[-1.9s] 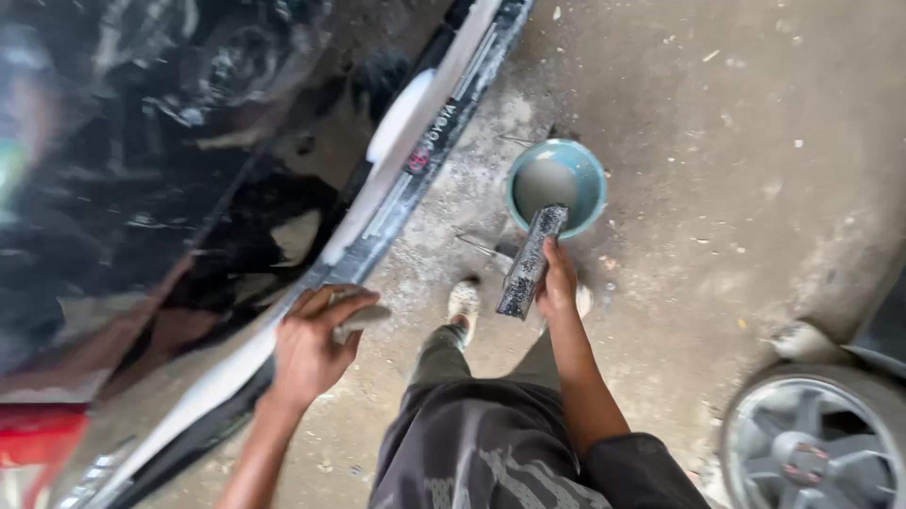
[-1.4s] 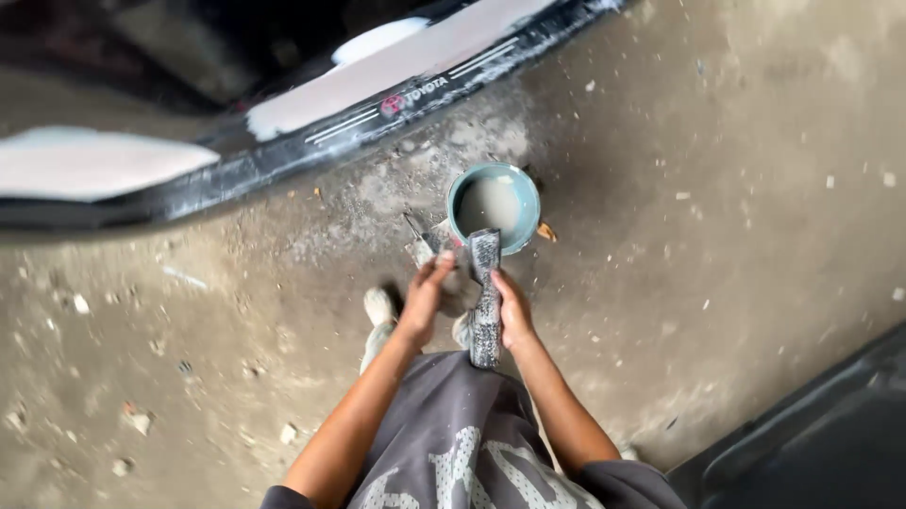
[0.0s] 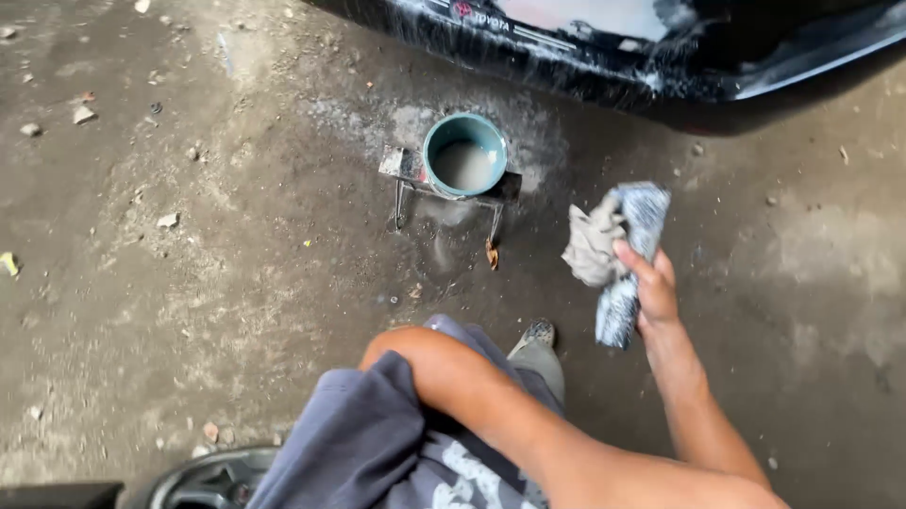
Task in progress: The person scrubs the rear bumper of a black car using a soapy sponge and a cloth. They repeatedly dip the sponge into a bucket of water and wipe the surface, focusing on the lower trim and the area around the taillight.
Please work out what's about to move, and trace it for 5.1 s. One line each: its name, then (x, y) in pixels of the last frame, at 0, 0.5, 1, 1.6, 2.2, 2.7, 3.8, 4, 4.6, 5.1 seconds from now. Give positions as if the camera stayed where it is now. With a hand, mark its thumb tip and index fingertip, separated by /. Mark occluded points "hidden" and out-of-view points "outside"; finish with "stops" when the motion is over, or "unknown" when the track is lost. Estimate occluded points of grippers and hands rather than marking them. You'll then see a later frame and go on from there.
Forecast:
sanding block wrapped in sandpaper: (631, 264) (784, 213) (653, 116) (543, 118) (522, 203) (546, 265) (544, 271) (542, 266) (628, 87) outside
beige cloth: (595, 243) (744, 218) (623, 115) (531, 122) (467, 116) (470, 152) outside outside outside outside
right hand: (620, 240)/(619, 219) (775, 219)/(759, 211) (653, 101)/(625, 96) (550, 121)/(528, 80) (473, 125)/(459, 106) (472, 147)/(464, 141) outside outside outside outside

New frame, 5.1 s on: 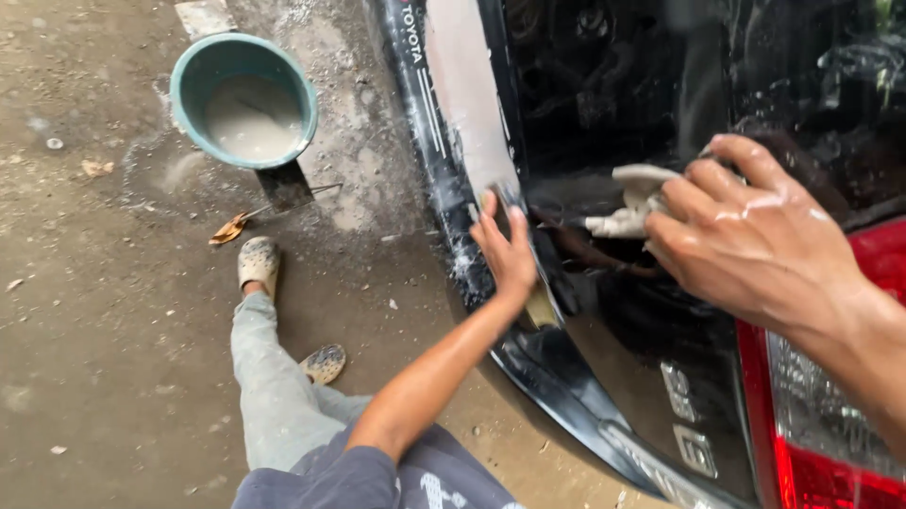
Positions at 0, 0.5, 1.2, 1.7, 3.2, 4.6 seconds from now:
sanding block wrapped in sandpaper: (524, 257) (496, 169) (527, 249) (505, 233) (508, 204) (542, 243)
beige cloth: (640, 202) (637, 194) (641, 173) (634, 192) (637, 202) (648, 210)
left hand: (517, 206)/(486, 188) (499, 131)/(469, 109) (522, 203)/(493, 181) (494, 180)/(463, 162) (507, 172)/(479, 151) (543, 209)/(513, 179)
right hand: (659, 243)/(683, 231) (663, 235)/(668, 215) (675, 213)/(632, 182) (637, 226)/(661, 198) (653, 232)/(666, 204) (661, 235)/(674, 210)

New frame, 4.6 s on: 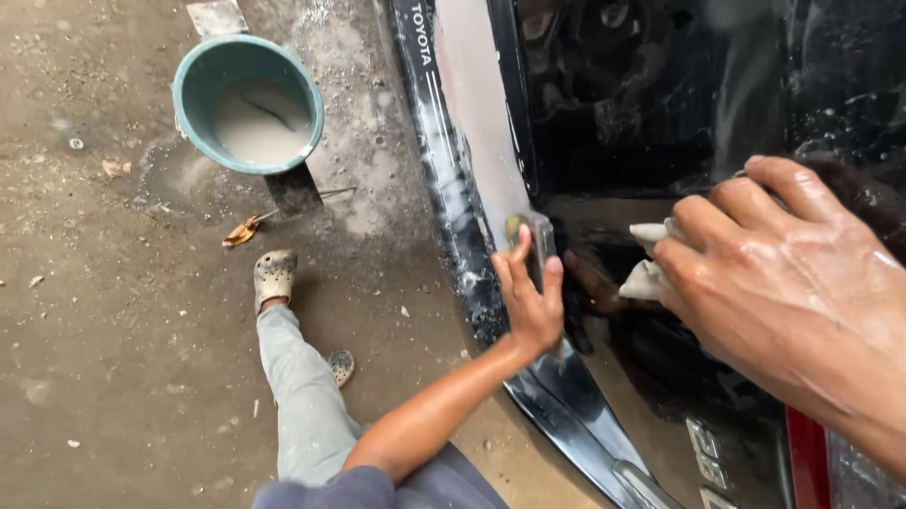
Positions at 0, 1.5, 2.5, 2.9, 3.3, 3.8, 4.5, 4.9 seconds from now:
sanding block wrapped in sandpaper: (541, 280) (509, 220) (494, 80) (484, 80) (479, 103) (496, 153) outside (469, 19)
beige cloth: (657, 260) (651, 271) (644, 265) (647, 263) (641, 269) (641, 271) (620, 48) (629, 99)
left hand: (543, 241)/(509, 208) (523, 201)/(512, 158) (518, 97)/(495, 50) (508, 68)/(479, 23) (501, 74)/(467, 32) (511, 102)/(479, 62) outside (496, 2)/outside
right hand: (671, 292)/(688, 262) (670, 295)/(692, 264) (668, 307)/(692, 274) (676, 297)/(684, 270) (683, 300)/(693, 282) (679, 293)/(687, 278) (663, 75)/(670, 72) (703, 121)/(678, 95)

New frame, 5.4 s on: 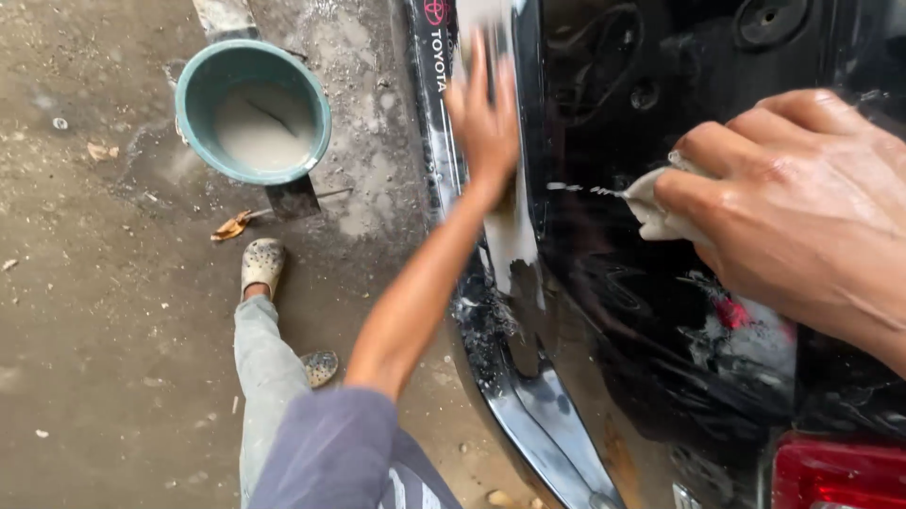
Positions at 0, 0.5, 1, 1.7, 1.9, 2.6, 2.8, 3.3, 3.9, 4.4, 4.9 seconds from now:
sanding block wrapped in sandpaper: (493, 120) (501, 188) (522, 283) (487, 206) (519, 287) (480, 188) (531, 319) (518, 319) (479, 202) (494, 274) (518, 361)
beige cloth: (660, 202) (679, 241) (688, 263) (681, 214) (683, 201) (690, 203) (693, 197) (691, 213) (683, 220) (695, 396) (730, 396)
left hand: (513, 90)/(478, 51) (520, 167)/(486, 134) (531, 234)/(495, 204) (501, 179)/(469, 152) (525, 240)/(492, 209) (490, 166)/(455, 145) (536, 277)/(503, 247) (517, 272)/(483, 244) (495, 189)/(459, 166) (503, 251)/(470, 229) (525, 328)/(495, 300)
right hand: (675, 234)/(677, 200) (696, 261)/(692, 224) (721, 263)/(678, 240) (706, 243)/(671, 212) (695, 224)/(660, 192) (699, 225)/(661, 192) (696, 218)/(661, 185) (691, 233)/(660, 197) (685, 244)/(654, 208) (716, 428)/(688, 394) (744, 416)/(692, 389)

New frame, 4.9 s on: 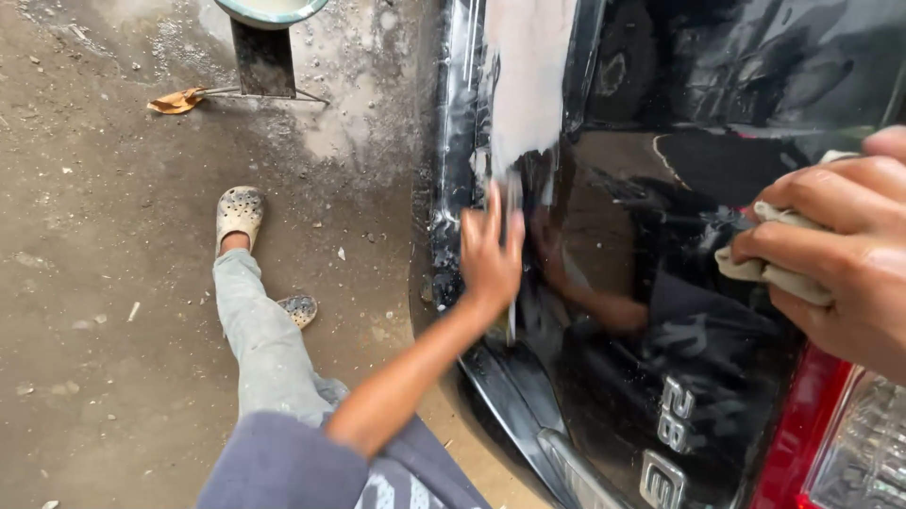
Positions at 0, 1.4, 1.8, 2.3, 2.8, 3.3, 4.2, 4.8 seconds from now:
sanding block wrapped in sandpaper: (503, 262) (498, 234) (498, 229) (492, 163) (492, 166) (508, 257) (504, 235) (489, 175)
beige cloth: (776, 254) (789, 299) (782, 295) stops
left hand: (519, 225)/(493, 190) (514, 188)/(490, 153) (515, 185)/(489, 148) (512, 134)/(485, 102) (511, 142)/(486, 109) (519, 203)/(494, 169) (516, 184)/(494, 151) (506, 146)/(482, 115)
right hand: (779, 284)/(738, 243) (786, 318)/(768, 285) (769, 315)/(753, 280) (769, 311)/(756, 282) stops

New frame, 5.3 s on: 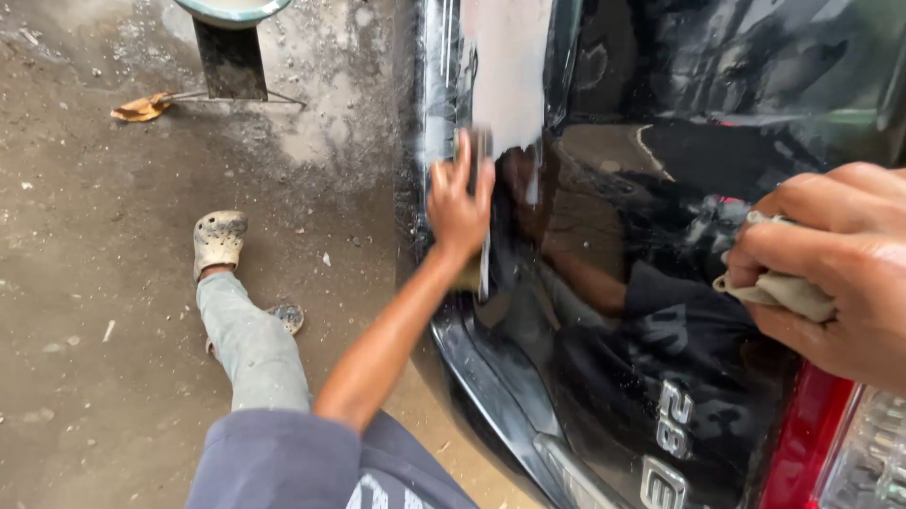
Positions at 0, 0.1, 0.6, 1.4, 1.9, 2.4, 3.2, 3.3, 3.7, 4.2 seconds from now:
sanding block wrapped in sandpaper: (474, 209) (487, 280) (487, 270) (485, 278) (485, 279) (475, 222) (474, 199) (481, 234) (473, 227) (495, 278)
beige cloth: (777, 286) (774, 290) (772, 290) (777, 289) (779, 287) (800, 309) (798, 306) (786, 284) (789, 275) (788, 276)
left hand: (490, 186)/(465, 153) (498, 222)/(472, 189) (501, 225)/(473, 188) (499, 225)/(470, 188) (498, 231)/(470, 197) (490, 190)/(462, 159) (487, 162)/(457, 132) (494, 198)/(463, 168) (489, 192)/(458, 160) (506, 229)/(475, 193)
right hand: (764, 307)/(747, 276) (765, 307)/(746, 276) (746, 306)/(735, 272) (758, 304)/(746, 276) (755, 300)/(752, 279) (784, 309)/(790, 297) (773, 309)/(760, 284) (770, 301)/(765, 271) (769, 292)/(763, 261) (767, 294)/(767, 269)

